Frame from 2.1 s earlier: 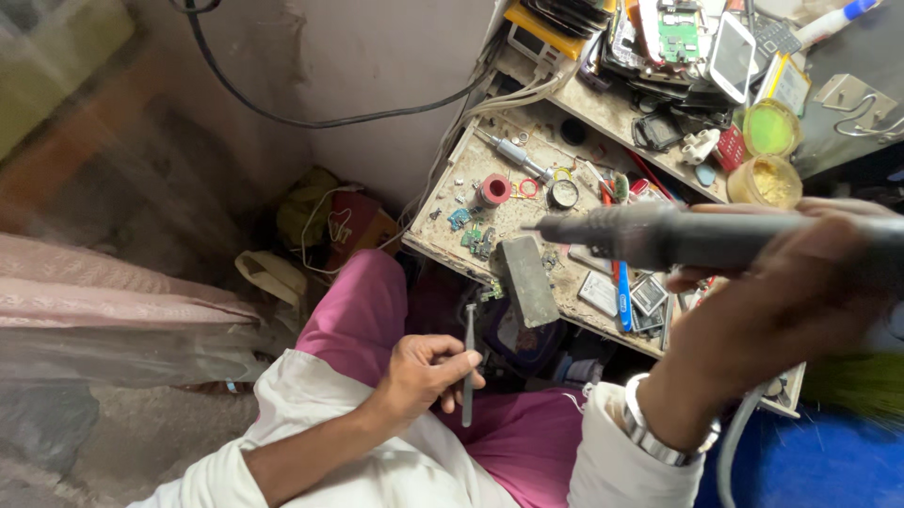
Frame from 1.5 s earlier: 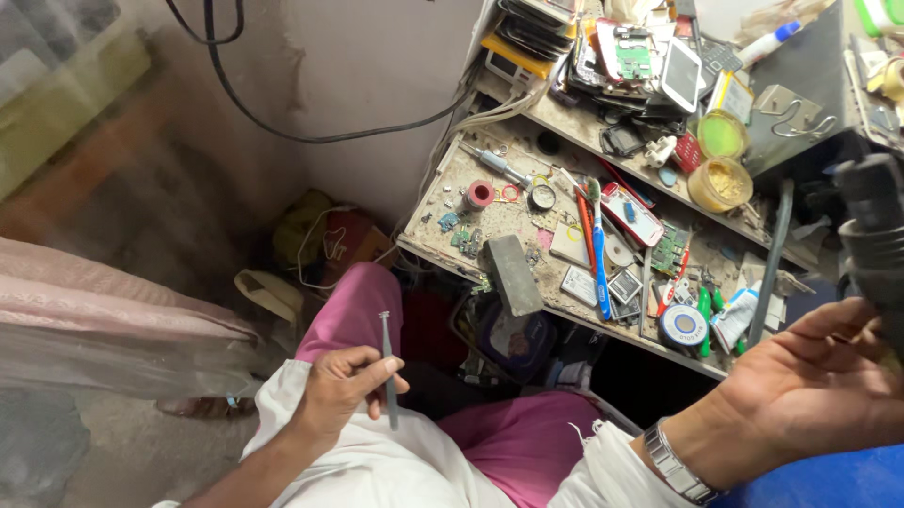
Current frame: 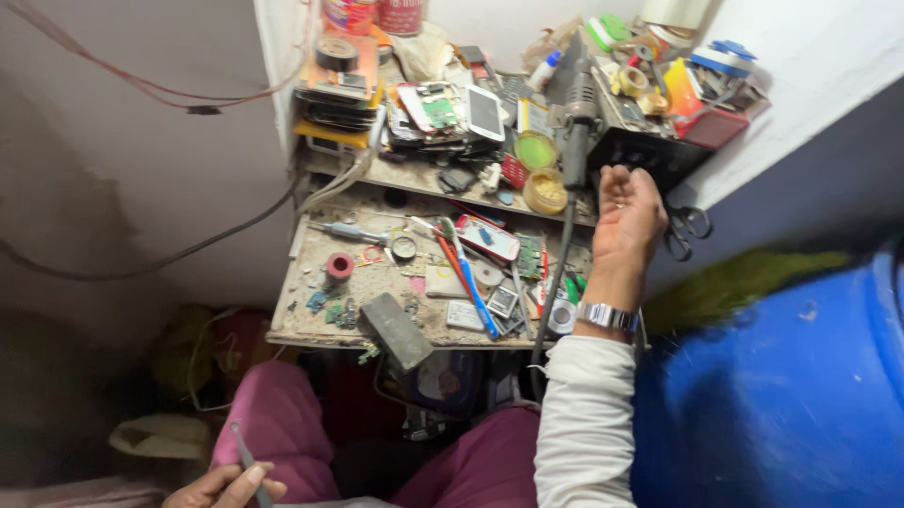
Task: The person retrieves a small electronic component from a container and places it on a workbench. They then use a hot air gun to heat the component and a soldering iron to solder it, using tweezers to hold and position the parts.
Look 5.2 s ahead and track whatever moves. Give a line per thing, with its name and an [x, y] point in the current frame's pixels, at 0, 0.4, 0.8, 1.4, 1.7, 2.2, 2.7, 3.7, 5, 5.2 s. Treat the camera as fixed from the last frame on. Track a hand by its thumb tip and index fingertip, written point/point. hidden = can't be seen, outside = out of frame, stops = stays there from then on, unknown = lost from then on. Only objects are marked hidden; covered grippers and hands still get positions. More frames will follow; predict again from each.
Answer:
metal tweezers: [251, 468] [250, 465] [263, 476] [313, 386] [326, 313] [355, 285] [340, 276] [367, 328] [357, 373] [389, 363]
grey rectangular block: [397, 332] [397, 332] [397, 332] [397, 332] [397, 332] [397, 332] [397, 332] [427, 310] [510, 289] [510, 289]
left hand: [258, 469]/[267, 466] [259, 464]/[267, 465] [264, 463]/[275, 467] [322, 371]/[330, 381] [330, 318]/[326, 338] [352, 285]/[337, 295] [330, 285]/[314, 291] [349, 337]/[349, 323] [375, 378]/[371, 367] [410, 371]/[410, 356]
right hand: [636, 169]/[633, 164] [652, 183]/[692, 153] [639, 183]/[662, 162] [594, 277]/[606, 262] [531, 356]/[535, 334] [524, 380]/[528, 359] [490, 379]/[492, 360] [439, 345]/[456, 321] [486, 327]/[509, 318] [409, 393]/[418, 364]

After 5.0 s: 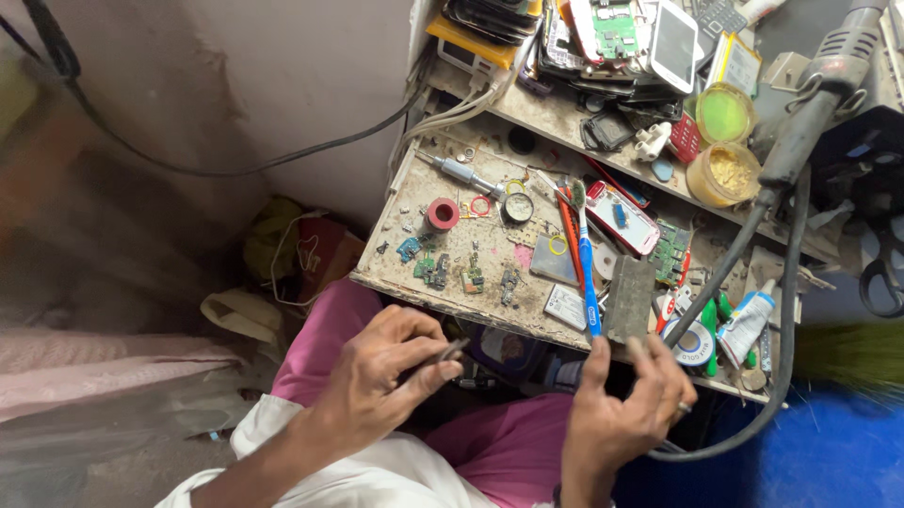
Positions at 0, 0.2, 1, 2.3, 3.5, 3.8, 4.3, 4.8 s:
metal tweezers: [435, 358] [471, 355] [569, 342] [518, 307] [517, 303] stops
left hand: [454, 373]/[451, 355] [493, 374]/[496, 353] [467, 302]/[463, 276] [466, 296]/[467, 283] [466, 296]/[464, 283] [466, 297]/[465, 283] [466, 297]/[464, 284] [465, 293]/[467, 261]
right hand: [590, 341]/[623, 342] [483, 391]/[500, 361] [569, 372]/[568, 350] [526, 322]/[533, 308] [529, 315]/[534, 302] [532, 315]/[536, 305] [529, 310]/[532, 303] [535, 313]/[538, 306]

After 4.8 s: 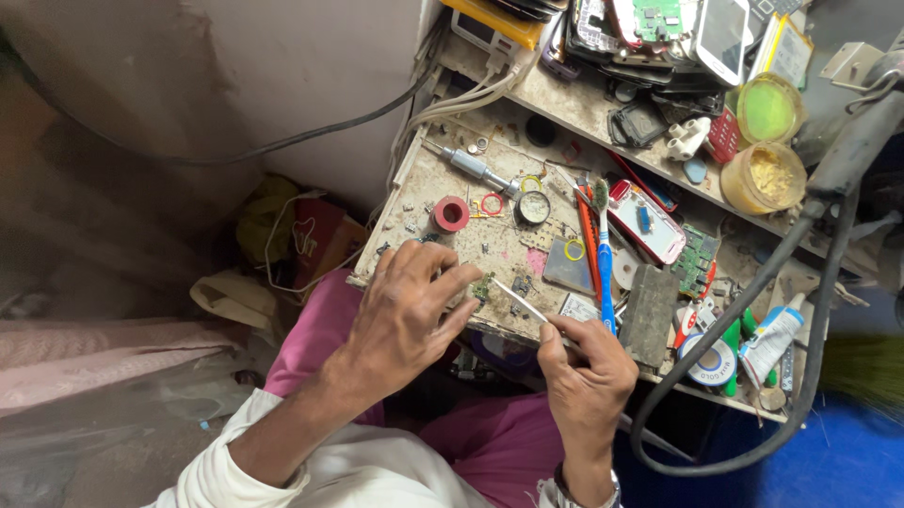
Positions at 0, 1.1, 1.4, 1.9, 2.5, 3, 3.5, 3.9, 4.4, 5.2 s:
metal tweezers: [533, 312] [586, 236] [581, 233] [601, 245] [587, 238] [585, 285] [539, 348] [513, 331] [513, 340] [630, 318]
left hand: [472, 307]/[476, 273] [495, 213]/[510, 200] [503, 216]/[524, 192] [485, 221]/[518, 186] [496, 224]/[522, 191] [467, 248]/[486, 229] [459, 324]/[466, 307] [456, 324]/[467, 303] [453, 323]/[464, 302] [423, 323]/[411, 305]
right hand: [547, 329]/[551, 322] [581, 241]/[587, 225] [573, 233]/[579, 218] [598, 242]/[602, 230] [579, 236]/[584, 224] [584, 290]/[591, 277] [523, 340]/[528, 332] [509, 344]/[513, 341] [512, 350]/[507, 349] [630, 326]/[650, 319]

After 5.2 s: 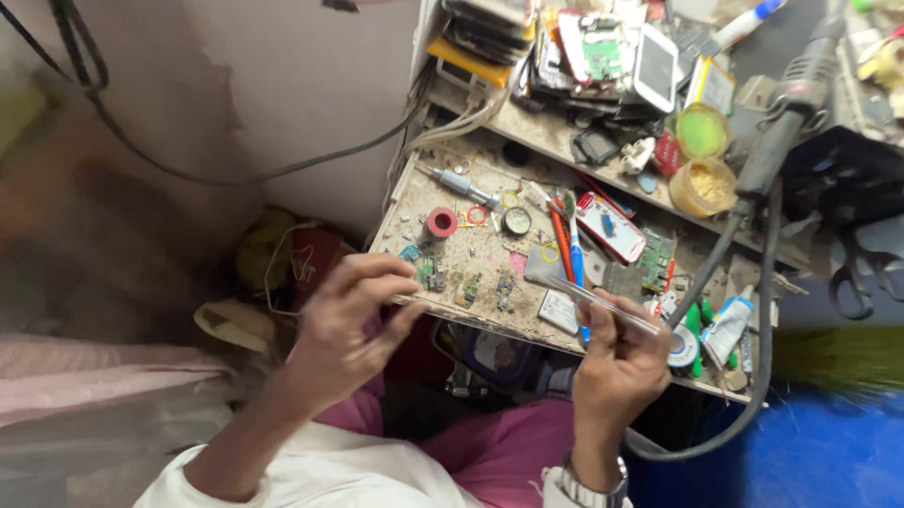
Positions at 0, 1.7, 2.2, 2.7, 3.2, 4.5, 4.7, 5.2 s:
metal tweezers: [600, 303] hidden hidden hidden hidden [639, 366] [535, 335] [536, 323]

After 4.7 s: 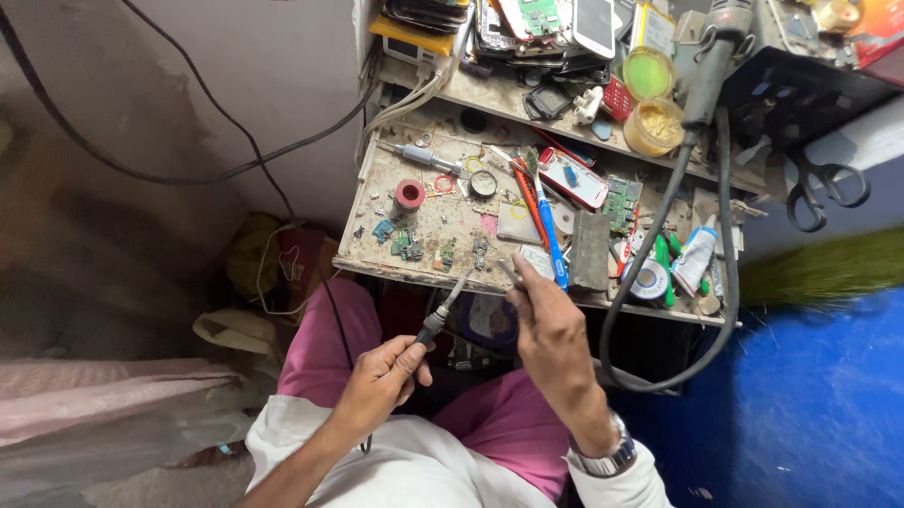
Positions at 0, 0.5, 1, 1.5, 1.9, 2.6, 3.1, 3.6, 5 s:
metal tweezers: [514, 279] [514, 269] [513, 260] [492, 286] [488, 286] [515, 274] [536, 266] [438, 381] hidden
blue-handled soldering iron: [422, 339] [423, 337] [421, 343] [425, 345] [426, 342] [423, 355] [422, 350] [433, 349] [559, 309]
left hand: [419, 348]/[433, 353] [420, 352]/[426, 343] [412, 349]/[433, 353] [431, 357]/[420, 343] [431, 356]/[421, 341] [415, 349]/[439, 358] [420, 356]/[434, 349] [432, 364]/[439, 349] [408, 205]/[391, 178]
right hand: [516, 292]/[519, 269] [496, 287]/[501, 284] [518, 269]/[523, 267] [513, 292]/[503, 279] [522, 288]/[507, 276] [515, 279]/[506, 267] [534, 279]/[536, 262] [450, 374]/[468, 366] [546, 304]/[564, 272]

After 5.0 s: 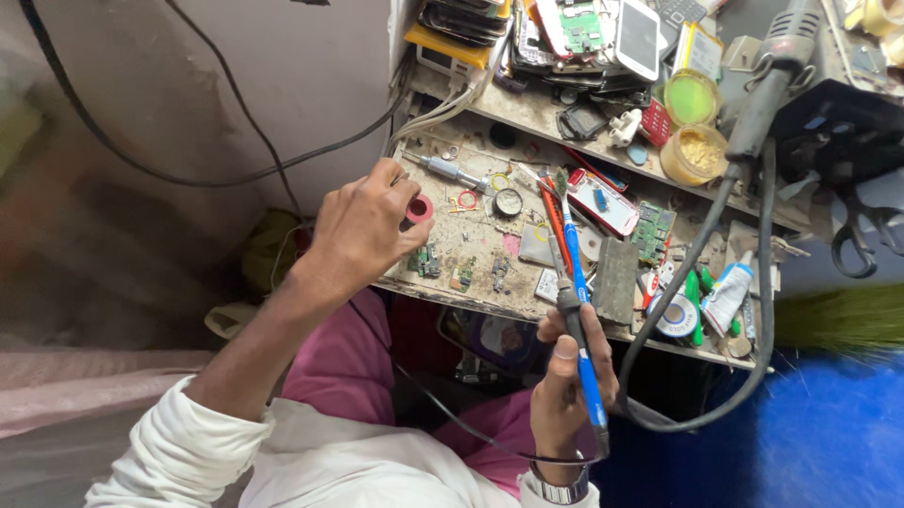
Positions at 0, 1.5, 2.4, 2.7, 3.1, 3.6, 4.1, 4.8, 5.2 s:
metal tweezers: hidden [402, 316] [381, 265] [400, 252] [415, 258] stops
blue-handled soldering iron: [579, 346] [507, 338] [548, 349] [563, 351] [551, 344] stops
left hand: [427, 221]/[412, 192] [371, 284]/[390, 234] [336, 237]/[349, 233] [408, 257]/[387, 234] [426, 264]/[409, 249] stops
right hand: [566, 340]/[587, 306] [490, 308]/[500, 288] [530, 322]/[538, 307] [539, 329]/[547, 312] [526, 327]/[535, 310] stops

